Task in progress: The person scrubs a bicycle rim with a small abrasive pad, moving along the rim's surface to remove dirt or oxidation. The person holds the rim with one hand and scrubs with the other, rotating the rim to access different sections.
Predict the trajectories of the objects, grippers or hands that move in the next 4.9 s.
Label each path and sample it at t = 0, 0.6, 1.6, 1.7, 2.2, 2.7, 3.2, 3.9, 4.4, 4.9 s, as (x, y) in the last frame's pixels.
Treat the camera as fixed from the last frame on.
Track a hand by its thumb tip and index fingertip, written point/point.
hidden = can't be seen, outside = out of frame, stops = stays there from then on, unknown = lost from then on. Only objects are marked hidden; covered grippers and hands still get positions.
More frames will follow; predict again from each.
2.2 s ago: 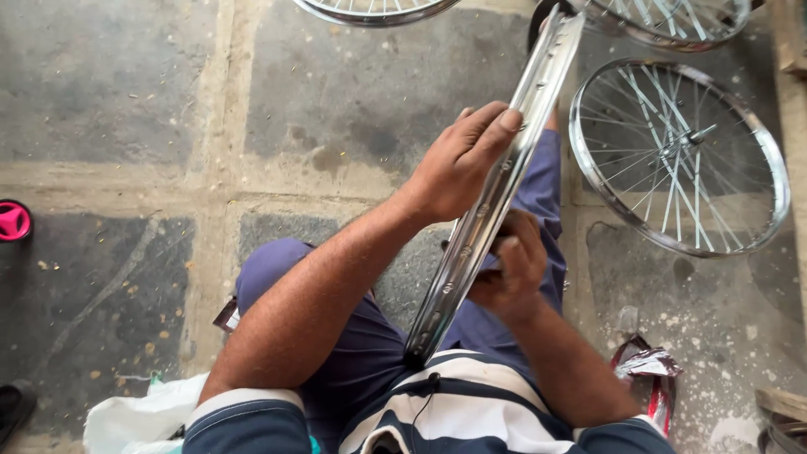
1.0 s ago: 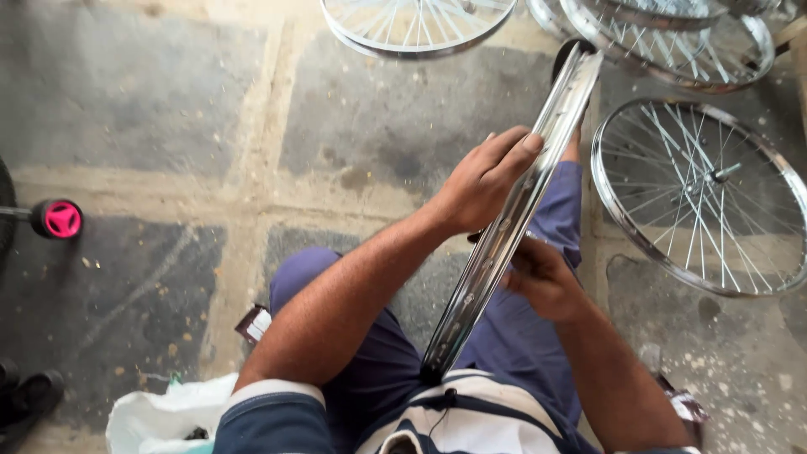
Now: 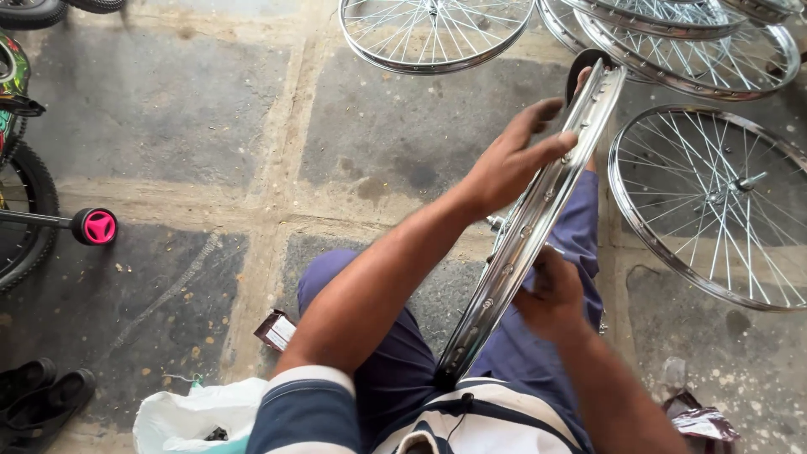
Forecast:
chrome spoked bicycle wheel: (530, 221) (531, 209) (523, 214) (520, 216) (524, 208) (520, 205) (517, 198) (530, 213) stops
left hand: (567, 139)/(561, 108) (550, 152)/(562, 167) (546, 137)/(561, 145) (544, 133)/(561, 145) (541, 125)/(559, 132) (545, 130)/(556, 120) (545, 126)/(560, 116) (548, 129)/(562, 145) (551, 126)/(564, 132) (552, 136)/(564, 134)
right hand: (499, 285)/(506, 255) (521, 269)/(531, 248) (499, 287)/(484, 253) (502, 243)/(519, 220) (497, 246)/(507, 218) (510, 278)/(534, 262) (513, 244)/(517, 229) (514, 247)/(528, 214) (533, 274)/(517, 247) (492, 272)/(480, 252)

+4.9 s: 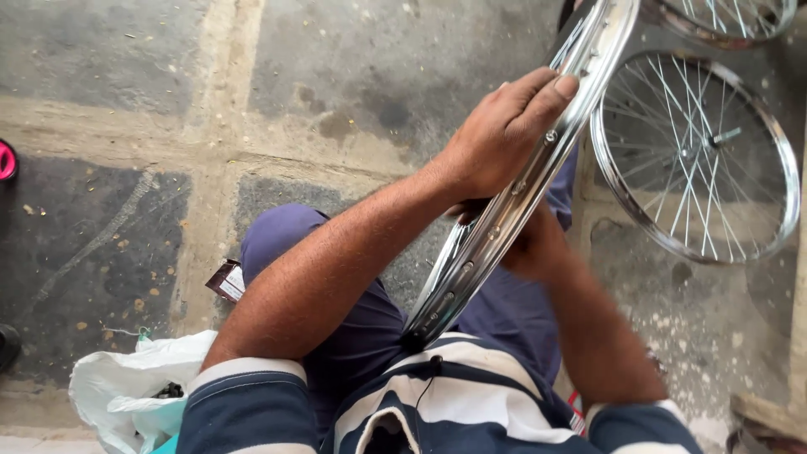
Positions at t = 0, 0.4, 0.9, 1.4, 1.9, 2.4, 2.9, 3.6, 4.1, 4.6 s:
chrome spoked bicycle wheel: (526, 170) (533, 164) (524, 171) (533, 166) (527, 183) (527, 177) (535, 169) (537, 165) (537, 163) (544, 172)
left hand: (568, 84)/(574, 82) (574, 84)/(579, 77) (570, 96)/(571, 62) (575, 93)/(565, 83) (574, 96)/(567, 123) (573, 100)/(566, 119) (579, 98)/(569, 118) (570, 105)/(565, 124) (570, 104)/(567, 117) (580, 114)/(568, 133)
right hand: (479, 237)/(467, 214) (512, 250)/(490, 215) (523, 228)/(515, 203) (536, 205)/(522, 186) (508, 242)/(520, 201) (510, 234)/(509, 208) (529, 217)/(533, 179) (497, 234)/(528, 224) (512, 211)/(529, 187) (497, 233)/(505, 213)

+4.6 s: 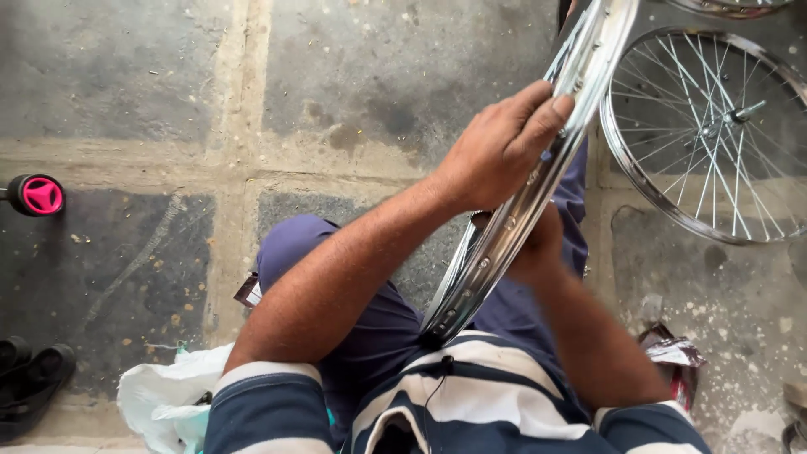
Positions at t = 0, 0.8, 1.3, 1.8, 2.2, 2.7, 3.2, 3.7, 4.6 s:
chrome spoked bicycle wheel: (536, 161) (555, 156) (579, 131) (583, 123) (580, 132) (562, 152) (578, 126) (565, 117) (522, 157)
left hand: (562, 99)/(557, 120) (484, 267)/(487, 242) (520, 228)/(523, 177) (534, 271)/(510, 204) (507, 277)/(507, 201) (540, 265)/(522, 167) (525, 271)/(508, 177) (532, 270)/(468, 162) (535, 247)/(512, 181)
right hand: (496, 227)/(501, 206) (621, 116)/(624, 101) (559, 177)/(571, 156) (548, 162)/(569, 144) (590, 173)/(575, 131) (568, 157)/(584, 135) (535, 226)/(545, 200) (509, 203)/(524, 184) (553, 204)/(563, 204)

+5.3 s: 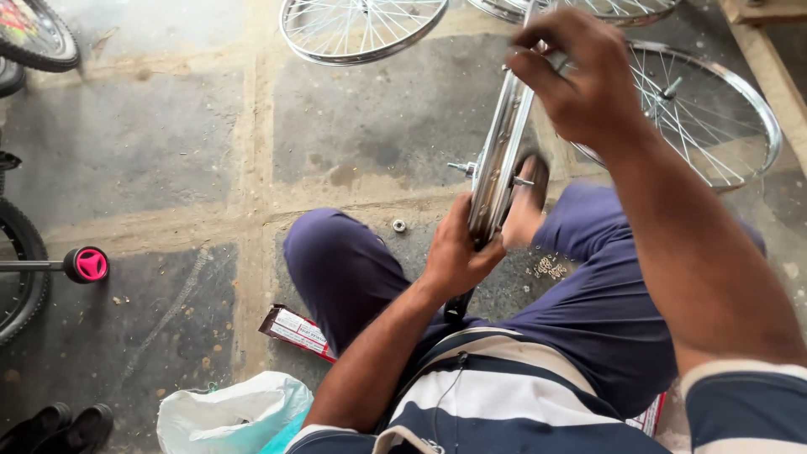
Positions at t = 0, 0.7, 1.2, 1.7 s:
chrome spoked bicycle wheel: (502, 158) (497, 181) (502, 183) (506, 185)
left hand: (498, 239)/(484, 204) (393, 216)/(378, 201) (366, 269)/(367, 265) (384, 285)/(370, 266)
right hand: (514, 65)/(524, 50) (504, 138)/(514, 149) unknown

